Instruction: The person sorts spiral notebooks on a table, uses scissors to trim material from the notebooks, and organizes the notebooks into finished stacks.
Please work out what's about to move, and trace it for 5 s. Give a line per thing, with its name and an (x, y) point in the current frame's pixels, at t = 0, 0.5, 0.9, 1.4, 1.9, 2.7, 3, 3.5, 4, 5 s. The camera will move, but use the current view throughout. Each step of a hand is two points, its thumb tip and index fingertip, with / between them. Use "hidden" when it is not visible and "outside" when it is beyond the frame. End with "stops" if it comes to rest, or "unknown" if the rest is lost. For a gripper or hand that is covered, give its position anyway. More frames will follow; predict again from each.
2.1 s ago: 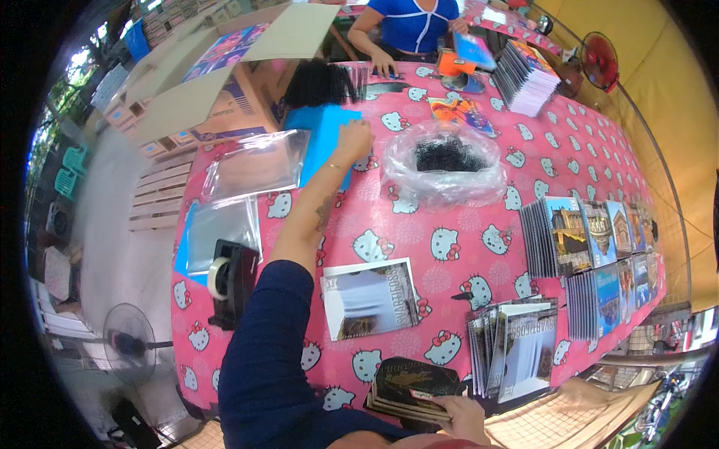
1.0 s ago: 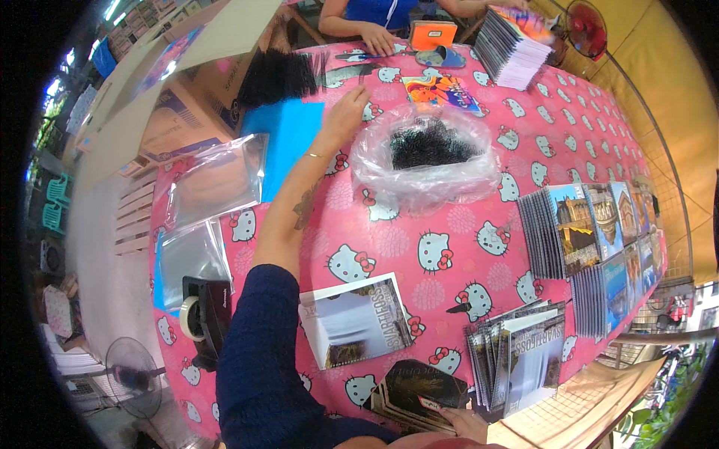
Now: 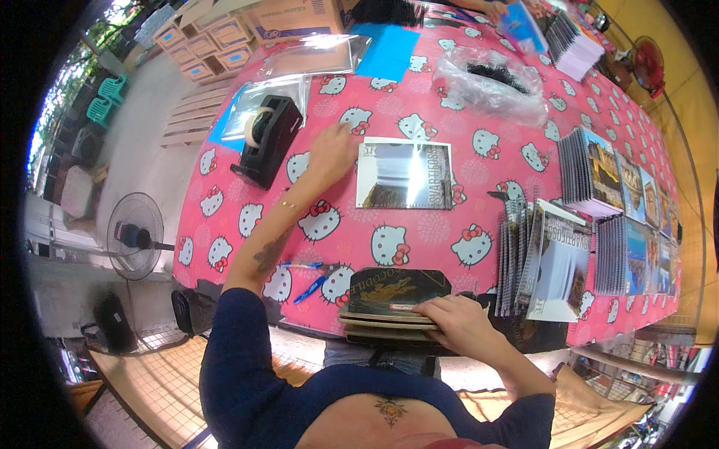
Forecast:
black cardboard stand: (395, 305) (387, 337) (398, 379) stops
waterfall-cover notebook: (404, 174) (408, 188) (455, 294) (468, 319) (473, 335) (410, 334) (378, 340) (412, 346) (427, 315) (426, 340)
black spiral coil: (346, 123) (312, 173) (312, 173) (312, 173) (312, 173) (312, 173) (312, 173) (312, 173) (312, 173) (328, 296)
left hand: (354, 140)/(350, 126) (390, 177)/(389, 151) (412, 289)/(425, 276) (412, 293)/(418, 242) (396, 326)/(394, 289) (403, 341)/(404, 323) (337, 327)/(293, 303) (392, 326)/(363, 300) (359, 299)/(350, 258) (352, 305)/(348, 298)
right hand: (430, 332)/(419, 310) (421, 332)/(417, 301) (490, 294)/(491, 256) (493, 320)/(507, 296) (494, 319)/(508, 298) (448, 331)/(474, 285) (442, 328)/(470, 282) (455, 333)/(501, 311) (448, 315)/(477, 291) (377, 299)/(378, 290)

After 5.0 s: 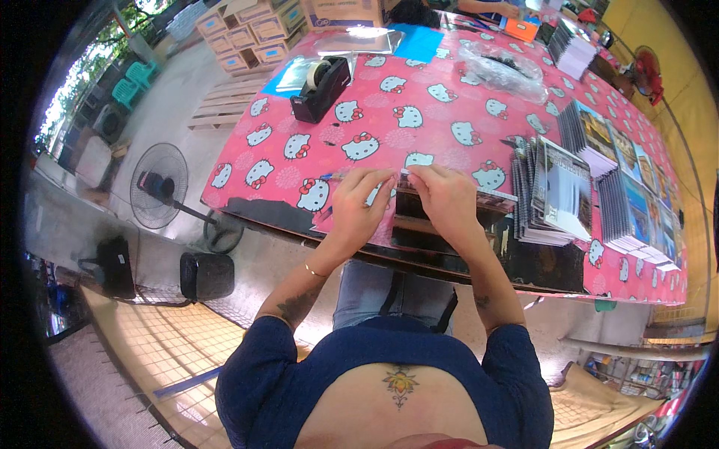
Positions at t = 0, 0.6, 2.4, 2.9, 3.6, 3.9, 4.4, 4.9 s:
waterfall-cover notebook: (461, 193) (458, 193) (478, 203) (447, 193) (423, 184) (424, 183) (433, 185) (432, 187)
black spiral coil: (371, 174) (388, 171) (438, 186) (406, 174) (411, 171) (422, 172) (429, 174) (426, 178)
left hand: (391, 184)/(389, 174) (393, 180)/(395, 168) (428, 214)/(429, 168) (438, 204)/(442, 154) (448, 233)/(458, 186) (458, 229)/(470, 181) (465, 199)/(469, 188) (462, 210)/(469, 190)
right hand: (414, 178)/(415, 172) (423, 185)/(421, 171) (478, 212)/(493, 171) (462, 201)/(478, 179) (458, 208)/(457, 195) (459, 208)/(456, 193) (484, 201)/(481, 197) (479, 197)/(486, 192)

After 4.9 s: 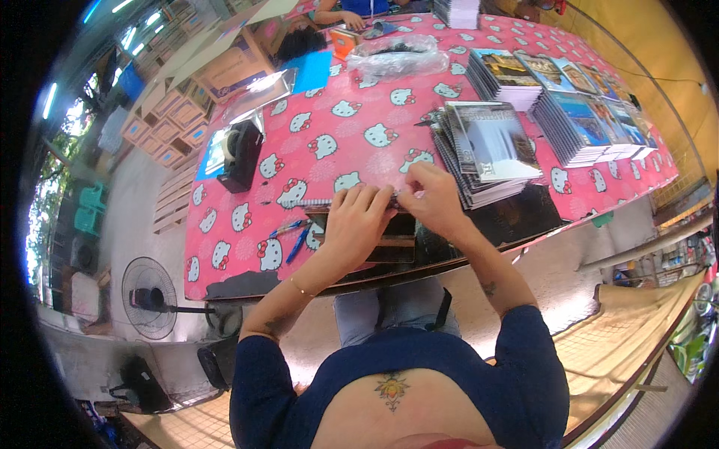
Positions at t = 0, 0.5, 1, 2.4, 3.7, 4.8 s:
waterfall-cover notebook: (354, 205) (457, 61) (487, 140) (462, 219) (479, 227) (458, 199)
stack of waterfall spiral notebooks: (485, 149) (485, 149) (484, 155) (493, 201) (508, 212) (458, 202)
left hand: (392, 211)/(388, 191) (426, 115)/(439, 102) (454, 123)/(463, 130) (429, 152)/(455, 155) (546, 168)/(546, 126) (438, 209)/(430, 199)
right hand: (401, 192)/(407, 184) (541, 121)/(536, 121) (505, 111)/(497, 127) (487, 252)/(555, 219) (485, 251)/(554, 219) (475, 162)/(472, 171)

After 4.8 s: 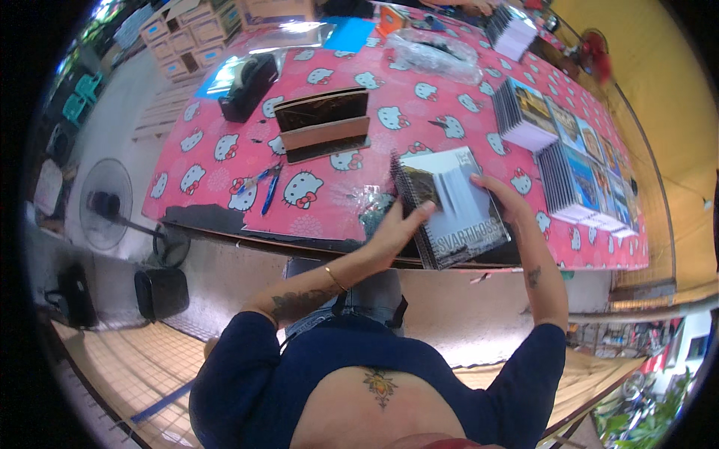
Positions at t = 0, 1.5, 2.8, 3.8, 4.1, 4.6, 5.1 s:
waterfall-cover notebook: (454, 204) (422, 206) stops
stack of waterfall spiral notebooks: (449, 208) (434, 216) stops
blue-handled cutters: (265, 183) (378, 214) (382, 206) (381, 212) (381, 210) (382, 212) (383, 216)
left hand: (430, 206)/(423, 195) (399, 190)/(409, 202) (403, 198)/(407, 210) stops
right hand: (478, 177)/(469, 185) (400, 161)/(406, 155) (405, 164)/(403, 155) (402, 167)/(398, 161) (400, 175)/(396, 170) stops

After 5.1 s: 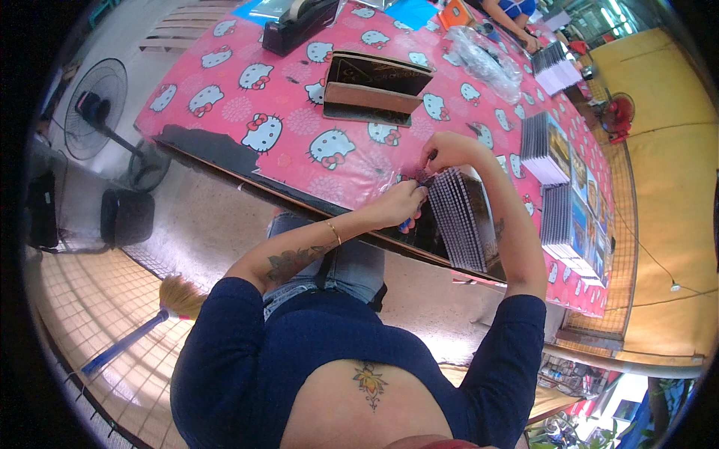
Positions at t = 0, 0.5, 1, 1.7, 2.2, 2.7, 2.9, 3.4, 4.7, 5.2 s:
blue-handled cutters: (413, 202) (411, 206) (409, 204) (410, 204) (424, 176) (427, 194) (425, 194) (420, 194) (411, 198) (416, 183)
left hand: (425, 191)/(421, 201) (421, 190)/(419, 200) (420, 193)/(415, 202) (418, 188)/(414, 202) (416, 175)/(420, 178) (425, 177)/(429, 189) (423, 176)/(427, 190) (419, 176)/(420, 194) (413, 181)/(414, 199) (412, 184)/(410, 199)
right hand: (429, 167)/(425, 164) (425, 171)/(421, 167) (423, 168)/(423, 166) (419, 174)/(413, 170) (438, 132)/(435, 130) (434, 138)/(431, 135) (434, 138)/(431, 136) (433, 139)/(430, 137) (450, 113)/(455, 104) (462, 105)/(461, 102)

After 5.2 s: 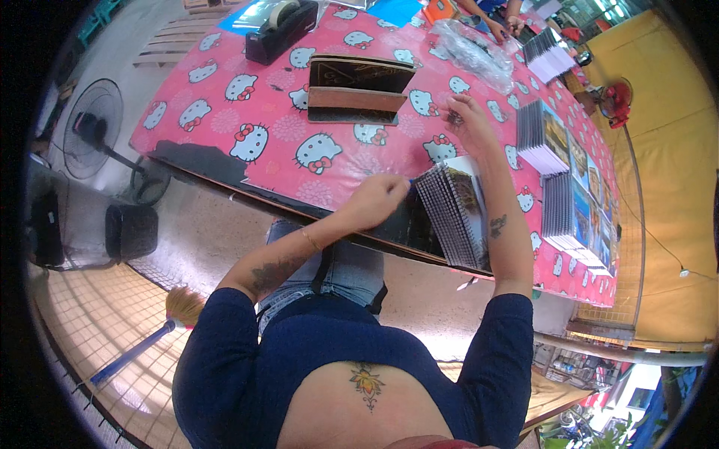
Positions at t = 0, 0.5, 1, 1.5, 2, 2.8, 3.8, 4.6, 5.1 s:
stack of waterfall spiral notebooks: (454, 211) (454, 211) (454, 211) (454, 211) (454, 211) (454, 211) (470, 207) (463, 196) (461, 193)
blue-handled cutters: (409, 183) (401, 198) (397, 199) (395, 201) (395, 202) (390, 201) (416, 198) (381, 100) (415, 176)
left hand: (404, 184)/(404, 199) (402, 182)/(401, 197) (399, 183)/(401, 198) (396, 181)/(398, 197) (395, 182)/(397, 197) (393, 180)/(392, 198) (424, 207)/(422, 201) (388, 111)/(390, 111) (424, 164)/(424, 175)
right hand: (453, 101)/(452, 98) (453, 100)/(447, 100) (450, 101)/(445, 100) (448, 101)/(442, 101) (446, 102)/(439, 102) (445, 102)/(437, 102) (508, 214)/(501, 211) (417, 221)/(418, 215) (445, 117)/(451, 121)

